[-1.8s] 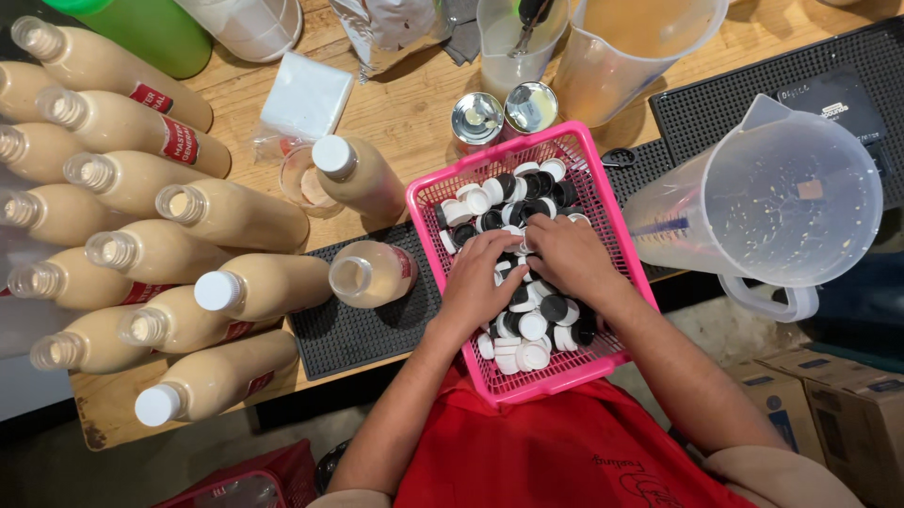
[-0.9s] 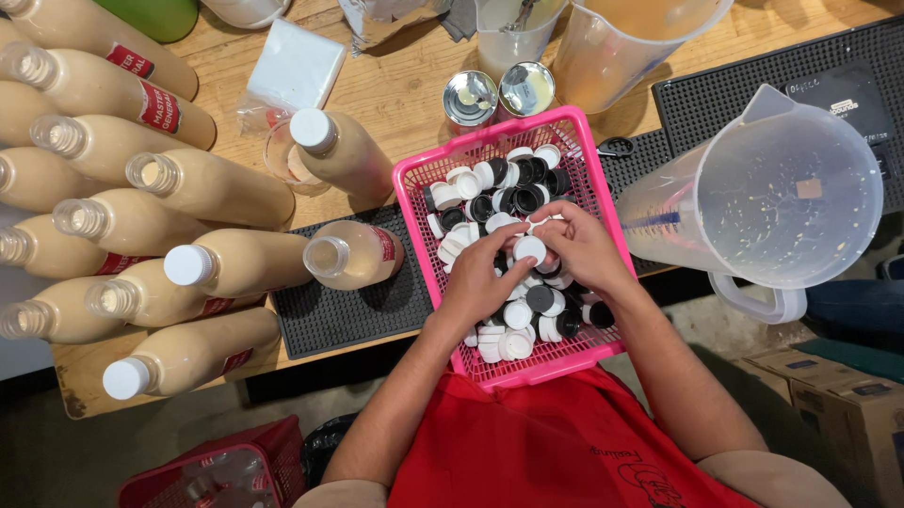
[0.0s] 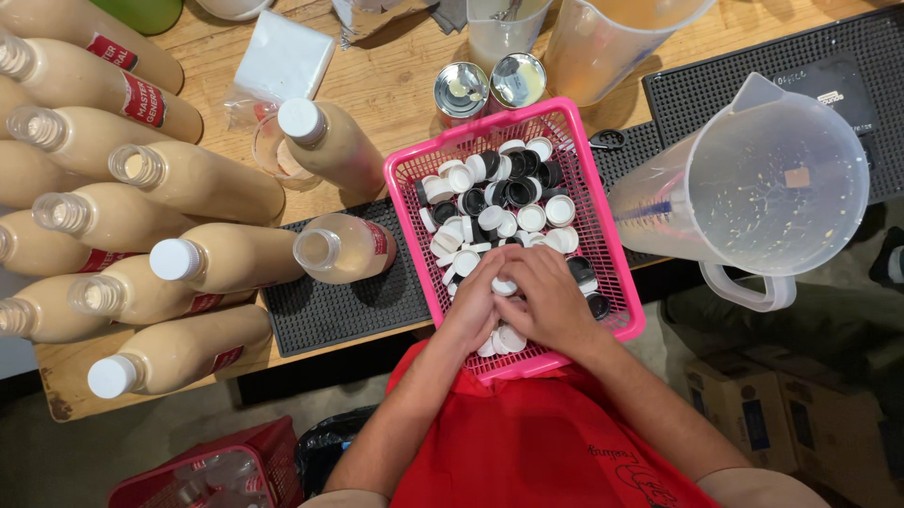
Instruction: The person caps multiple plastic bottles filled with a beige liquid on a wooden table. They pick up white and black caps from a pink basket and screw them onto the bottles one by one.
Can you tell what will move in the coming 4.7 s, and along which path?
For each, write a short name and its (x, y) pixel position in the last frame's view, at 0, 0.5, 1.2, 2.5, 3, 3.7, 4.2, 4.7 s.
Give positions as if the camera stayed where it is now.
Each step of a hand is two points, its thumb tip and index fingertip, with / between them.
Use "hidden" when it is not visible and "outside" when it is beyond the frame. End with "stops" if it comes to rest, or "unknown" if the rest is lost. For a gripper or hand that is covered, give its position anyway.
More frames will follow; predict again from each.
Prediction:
left hand: (499, 256)/(514, 246) (492, 255)/(507, 248) (491, 258)/(504, 255) (476, 253)/(485, 264) (484, 256)/(495, 265) (491, 257)/(503, 265) (475, 252)/(501, 259) (492, 260)/(509, 264)
right hand: (493, 297)/(500, 277) (550, 232)/(557, 224) (536, 237)/(538, 211) (550, 266)/(541, 235) (560, 269)/(540, 240) (544, 278)/(542, 242) (488, 327)/(480, 275) (492, 297)/(479, 280)

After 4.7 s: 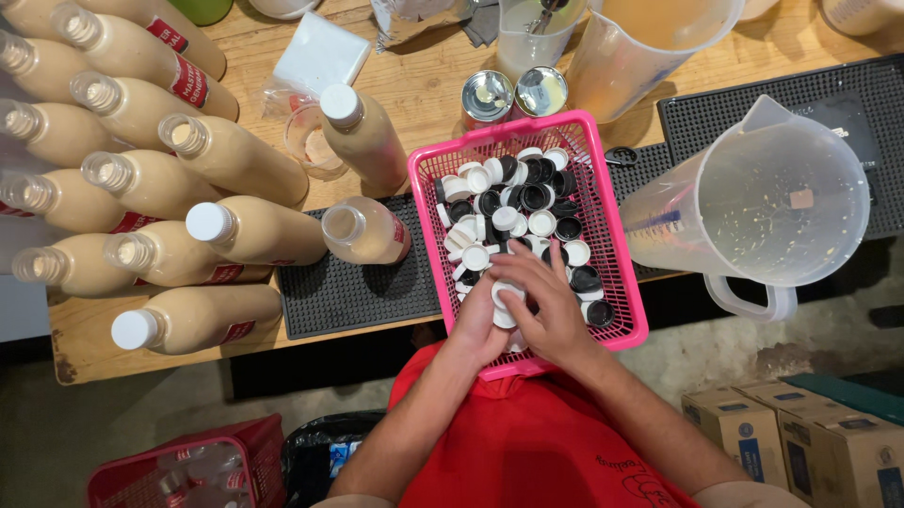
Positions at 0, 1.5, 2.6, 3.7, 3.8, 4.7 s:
white bottle cap: hidden (38, 458) (118, 239) (172, 238) (171, 240) (47, 251)
left hand: (505, 259)/(521, 264) (72, 399)/(90, 378) (144, 284)/(125, 231) (152, 288)/(155, 240) (148, 289)/(148, 237) (239, 309)/(230, 291)
right hand: (505, 288)/(494, 270) (67, 467)/(34, 443) (146, 252)/(125, 240) (178, 266)/(187, 220) (176, 266)/(186, 222) (12, 393)/(19, 370)

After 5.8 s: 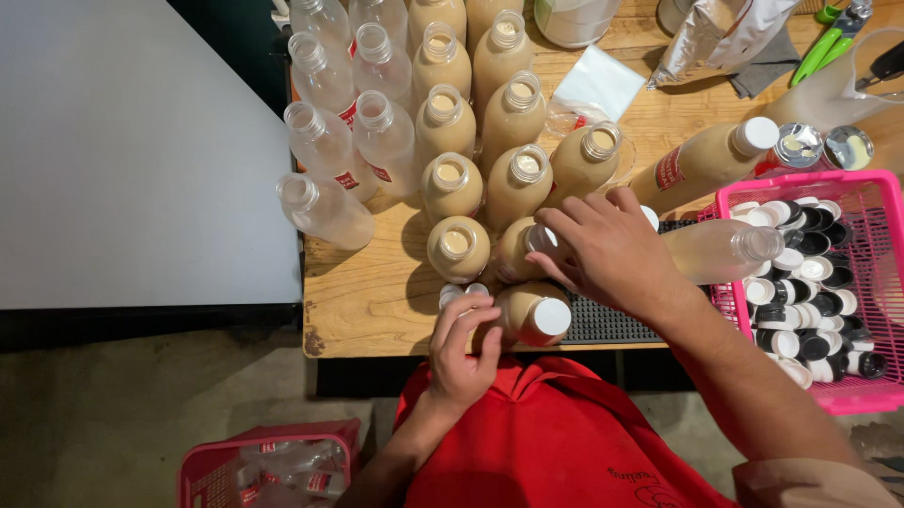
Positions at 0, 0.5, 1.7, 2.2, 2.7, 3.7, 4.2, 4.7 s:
white bottle cap: hidden hidden hidden hidden (452, 317) (447, 231) hidden hidden
left hand: (501, 323)/(498, 304) (541, 270)/(495, 196) (525, 284)/(495, 207) (457, 317)/(465, 299) (450, 336)/(447, 312) (476, 263)/(456, 222) (473, 262)/(454, 223) (463, 263)/(447, 223)
right hand: (536, 250)/(546, 220) (518, 264)/(521, 234) (516, 243)/(540, 224) (441, 381)/(443, 363) (453, 342)/(463, 333) (482, 261)/(464, 239) (446, 239)/(437, 224) (460, 239)/(440, 221)

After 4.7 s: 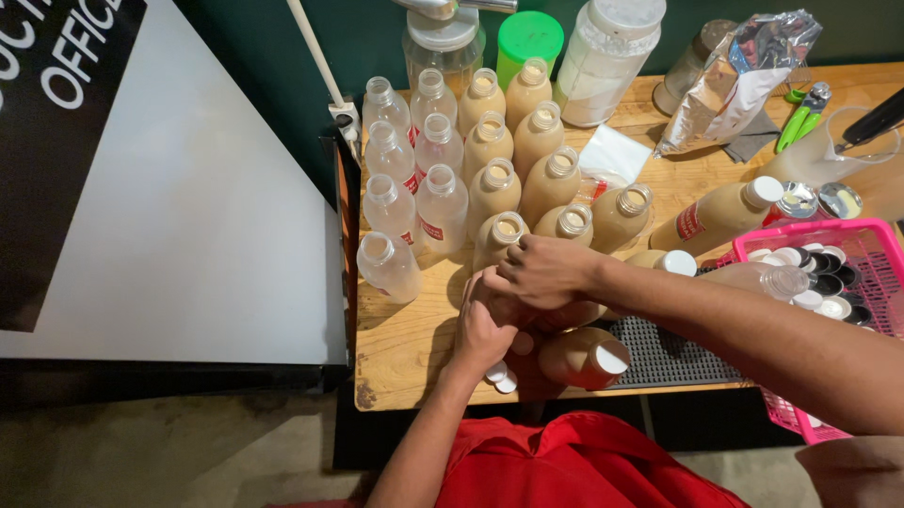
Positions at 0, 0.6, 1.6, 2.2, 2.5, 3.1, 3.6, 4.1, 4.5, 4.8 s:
white bottle cap: (496, 371) (496, 371) (494, 363) hidden hidden hidden (501, 230) (507, 222) stops
left hand: (514, 310)/(499, 275) (508, 319)/(492, 278) (489, 367)/(488, 348) (498, 251)/(491, 210) (517, 250)/(500, 219) (507, 257)/(490, 222) (496, 237)/(498, 218) (479, 328)/(474, 310) (487, 375)/(485, 361) (481, 352)/(483, 341)
right hand: (512, 288)/(493, 273) (498, 321)/(499, 292) (499, 376)/(489, 347) (516, 238)/(500, 218) (511, 241)/(508, 235) (495, 256)/(495, 226) (493, 236)/(504, 211) (490, 406)/(489, 387) (499, 396)/(493, 377) (519, 405)/(504, 373)

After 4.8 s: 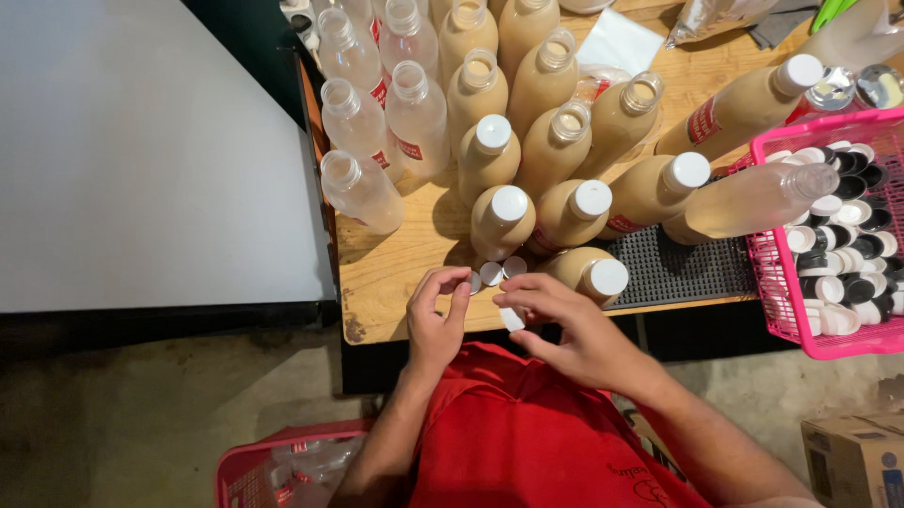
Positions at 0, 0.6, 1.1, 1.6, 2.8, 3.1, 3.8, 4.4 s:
white bottle cap: (511, 317) (580, 122) hidden hidden (573, 115) stops
white bottle cap: (472, 282) (472, 282) (472, 282) (472, 282) (467, 283) (468, 294) (640, 139) (641, 110)
left hand: (470, 282)/(472, 270) (548, 152)/(557, 106) (541, 147)/(536, 137) (551, 145)/(541, 129) (456, 283)/(455, 262) (453, 308)/(454, 285) (615, 170)/(618, 138) (608, 114)/(612, 94)
right hand: (511, 335)/(494, 303) (584, 131)/(564, 115) (553, 144)/(562, 113) (552, 137)/(557, 115) (481, 310)/(474, 292) (471, 306)/(471, 286) (623, 164)/(653, 157) (648, 106)/(629, 94)

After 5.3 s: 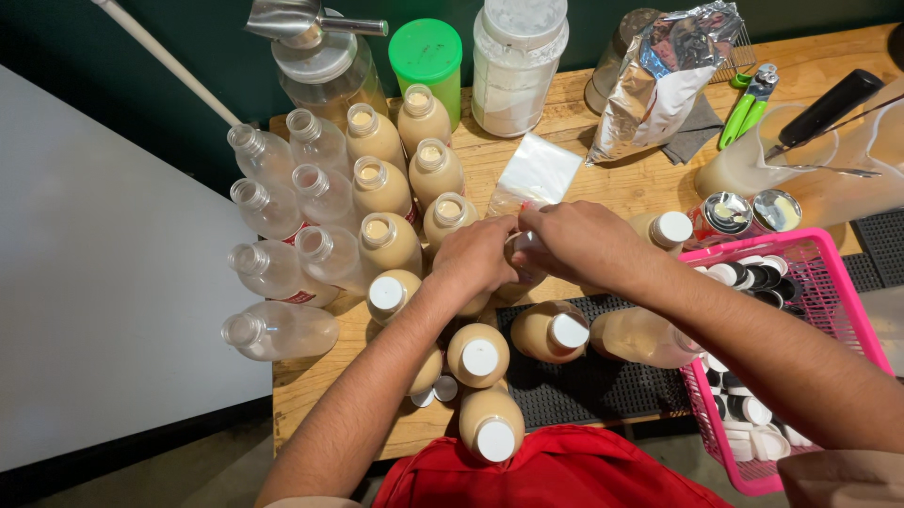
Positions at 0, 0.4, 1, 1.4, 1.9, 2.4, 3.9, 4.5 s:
white bottle cap: (527, 240) (527, 243) (526, 248) (526, 251) (527, 238) (522, 258) (522, 258) hidden
white bottle cap: (422, 395) (422, 395) (422, 395) (422, 395) (422, 395) (422, 395) (390, 249) (379, 224)
left hand: (511, 269)/(517, 238) (510, 258)/(512, 246) (520, 260)/(513, 237) (514, 265)/(506, 244) (519, 261)/(519, 235) (382, 353)/(385, 348) (372, 279)/(363, 245) (387, 261)/(382, 238)
right hand: (536, 256)/(528, 238) (513, 252)/(527, 229) (510, 254)/(528, 229) (511, 258)/(523, 227) (509, 246)/(542, 226) outside/(428, 492) (396, 270)/(372, 242) (374, 247)/(382, 217)

